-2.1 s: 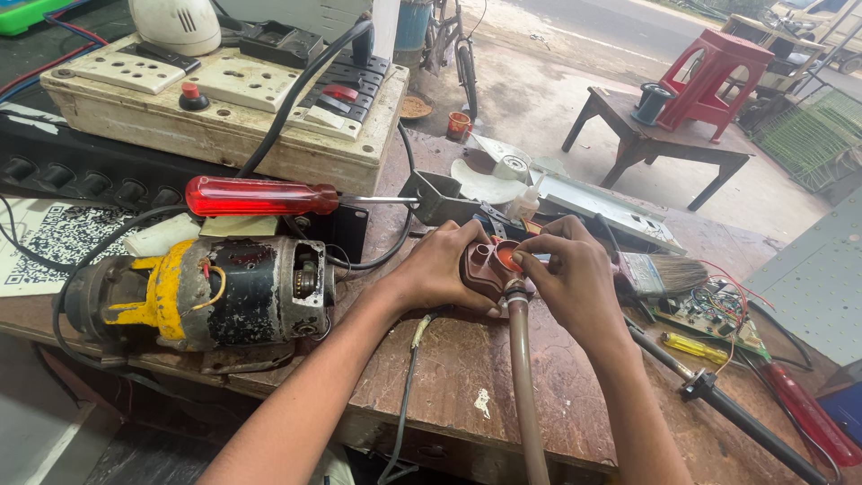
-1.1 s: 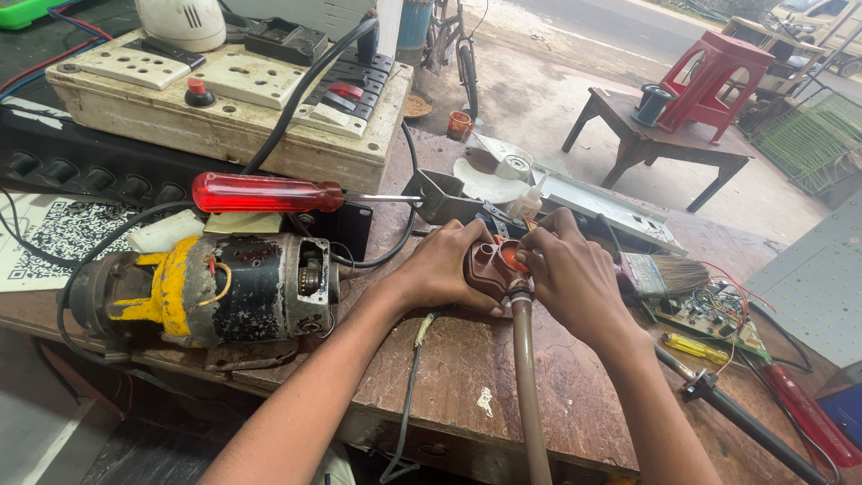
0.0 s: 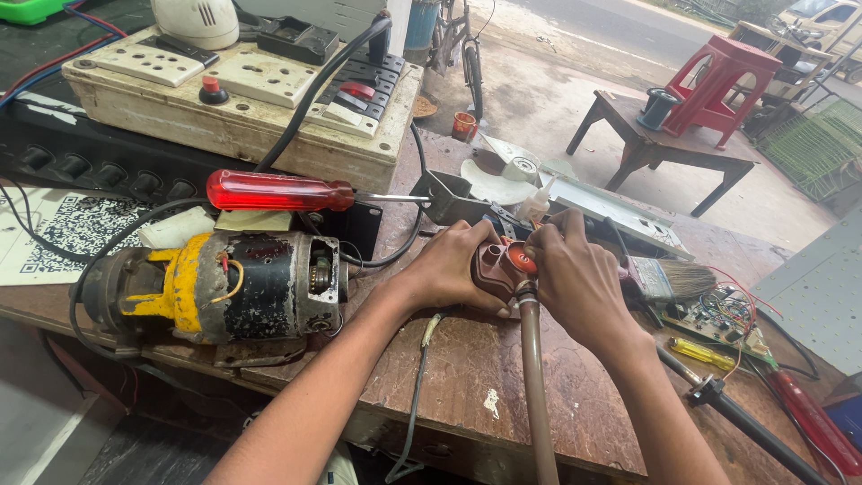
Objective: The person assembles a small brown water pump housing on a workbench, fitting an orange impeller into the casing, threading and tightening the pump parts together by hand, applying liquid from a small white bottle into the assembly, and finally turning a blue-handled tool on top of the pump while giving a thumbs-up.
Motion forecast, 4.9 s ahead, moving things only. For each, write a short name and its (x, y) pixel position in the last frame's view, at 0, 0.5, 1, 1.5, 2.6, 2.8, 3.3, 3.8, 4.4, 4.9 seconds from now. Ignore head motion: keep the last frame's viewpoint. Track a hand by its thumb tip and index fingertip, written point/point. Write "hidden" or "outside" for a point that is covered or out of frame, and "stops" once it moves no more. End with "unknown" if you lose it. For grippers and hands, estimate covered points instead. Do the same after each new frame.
orange impeller with metal shaft: (521, 257) (522, 258) (522, 257) (543, 230) (566, 233) (559, 235) (546, 240) (545, 247) (561, 236) (557, 237)
left hand: (500, 318)/(493, 246) (501, 315)/(494, 244) (501, 313)/(494, 244) (499, 313)/(494, 243) (498, 314)/(499, 247) (498, 313)/(499, 246) (499, 313)/(499, 246) (500, 312)/(499, 248) (509, 316)/(502, 241) (508, 310)/(514, 234)
right hand: (544, 264)/(547, 244) (542, 259)/(548, 244) (546, 257)/(549, 243) (559, 214)/(569, 211) (587, 219)/(590, 218) (577, 219)/(580, 217) (564, 226)/(568, 226) (560, 233)/(568, 234) (582, 221)/(584, 219) (576, 223)/(580, 222)

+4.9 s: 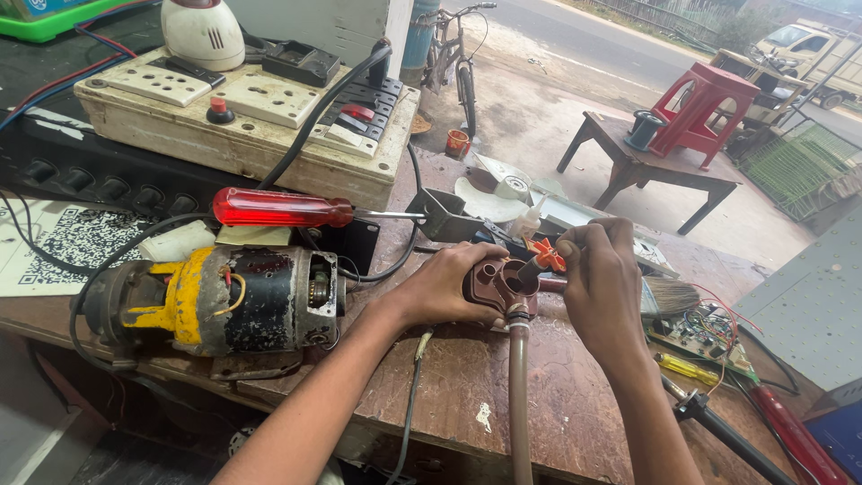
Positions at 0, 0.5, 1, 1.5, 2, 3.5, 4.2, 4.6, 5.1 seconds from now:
orange impeller with metal shaft: (547, 255) (540, 248) (537, 249) (535, 242) (527, 229) (563, 238) (564, 234) (539, 234) (525, 239)
dark grey cylindrical magnet rotor: (529, 271) (519, 264) (515, 266) (517, 251) (510, 239) (540, 245) (536, 242) (510, 245) (500, 250)
left hand: (500, 325)/(505, 251) (504, 292)/(510, 252) (527, 293)/(520, 258) (516, 259)/(519, 254) (503, 245)/(510, 250) (503, 251)/(508, 248) (492, 227)/(505, 241) (494, 254)/(506, 218) (513, 269)/(509, 214)
right hand: (565, 241)/(569, 241) (558, 233)/(559, 238) (556, 236)/(559, 238) (546, 236)/(539, 237) (547, 229)/(533, 223) (562, 238)/(561, 232) (558, 237)/(561, 229) (530, 239)/(535, 229) (518, 251)/(525, 231)

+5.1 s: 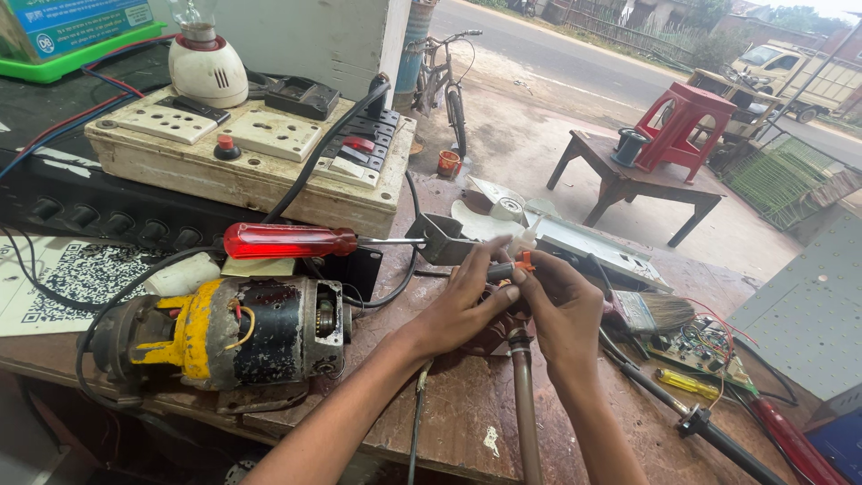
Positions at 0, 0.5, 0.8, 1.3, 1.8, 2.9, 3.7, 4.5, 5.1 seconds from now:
orange impeller with metal shaft: (524, 261) (516, 262) (517, 261) (522, 266) (577, 280) (553, 326) (554, 337) stops
dark grey cylindrical magnet rotor: (500, 272) (491, 266) (493, 266) (493, 269) (486, 266) (486, 267) (495, 276) (516, 285) (530, 296)
left hand: (514, 291)/(507, 237) (503, 267)/(494, 263) (501, 270)/(491, 264) (503, 273)/(493, 270) (498, 269)/(489, 266) (499, 268)/(489, 267) (504, 281)/(499, 270) (519, 298)/(517, 275) (511, 293)/(520, 288)
right hand: (518, 273)/(524, 253) (513, 279)/(525, 244) (514, 275)/(523, 245) (519, 277)/(525, 254) (573, 289)/(575, 275) (563, 328)/(556, 306) (560, 311)/(572, 277) (550, 283)/(546, 276) (560, 282)/(558, 274)

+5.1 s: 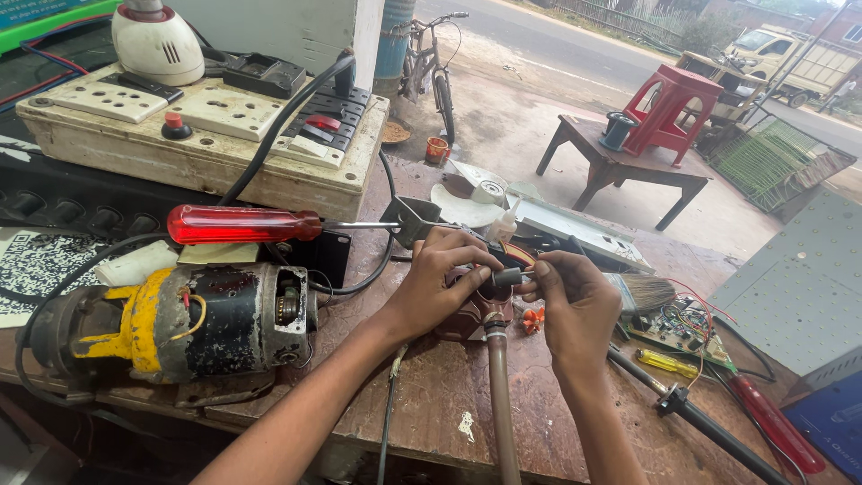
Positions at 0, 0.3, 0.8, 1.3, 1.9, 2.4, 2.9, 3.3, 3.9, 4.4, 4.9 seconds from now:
left hand: (487, 276)/(497, 271) (487, 273)/(495, 269) (486, 269)/(492, 269) (482, 269)/(488, 267) (475, 268)/(485, 263) (471, 255)/(481, 259) (472, 255)/(482, 260) (472, 256)/(482, 260) (471, 255)/(481, 260) (471, 255)/(481, 260) (480, 263)/(479, 267)
right hand: (537, 264)/(535, 255) (535, 261)/(530, 251) (519, 264)/(510, 248) (502, 276)/(498, 264) (507, 282)/(500, 268) (501, 290)/(491, 268) stops

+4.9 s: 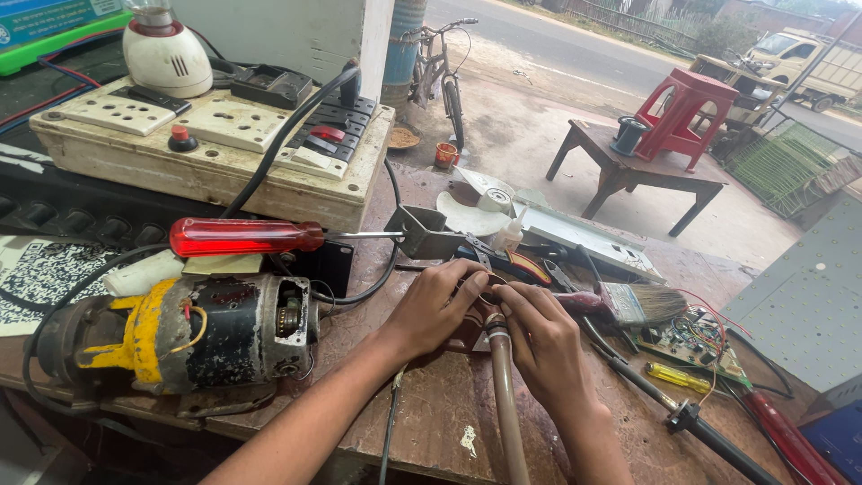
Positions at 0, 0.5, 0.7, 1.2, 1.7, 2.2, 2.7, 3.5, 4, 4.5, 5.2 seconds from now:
orange impeller with metal shaft: hidden hidden hidden hidden hidden hidden hidden hidden hidden (539, 330) (550, 297)
left hand: (484, 274)/(483, 277) (486, 279)/(486, 277) (483, 271)/(488, 284) (482, 353)/(487, 268) (475, 350)/(499, 275) (476, 351)/(501, 281) (475, 353)/(502, 281) (475, 354)/(504, 289) (477, 353)/(501, 283) (476, 347)/(497, 278) (475, 345)/(496, 276)
right hand: (504, 307)/(498, 285) (505, 310)/(499, 285) (505, 311)/(501, 285) (507, 304)/(504, 286) (510, 304)/(502, 289) (507, 307)/(503, 291) (516, 309)/(511, 292) (516, 311)/(503, 295) (514, 308)/(503, 291) (557, 324)/(542, 300) (551, 306)/(548, 282)

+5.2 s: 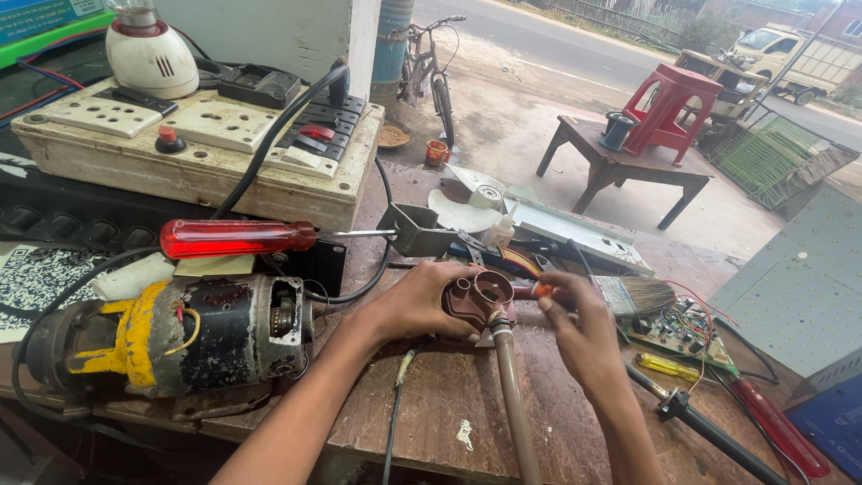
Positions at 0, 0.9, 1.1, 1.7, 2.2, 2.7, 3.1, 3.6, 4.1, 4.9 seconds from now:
orange impeller with metal shaft: (541, 291) (511, 255) (516, 246) (506, 252) (504, 254) (505, 255) (501, 255) (500, 254) (494, 258) (487, 265)
right hand: (543, 300)/(540, 277) (519, 260)/(509, 234) (526, 254)/(514, 233) (515, 256)/(504, 232) (513, 255)/(502, 234) (513, 255)/(501, 234) (507, 257)/(496, 236) (508, 255)/(495, 235) (502, 262)/(485, 242) (521, 271)/(497, 262)

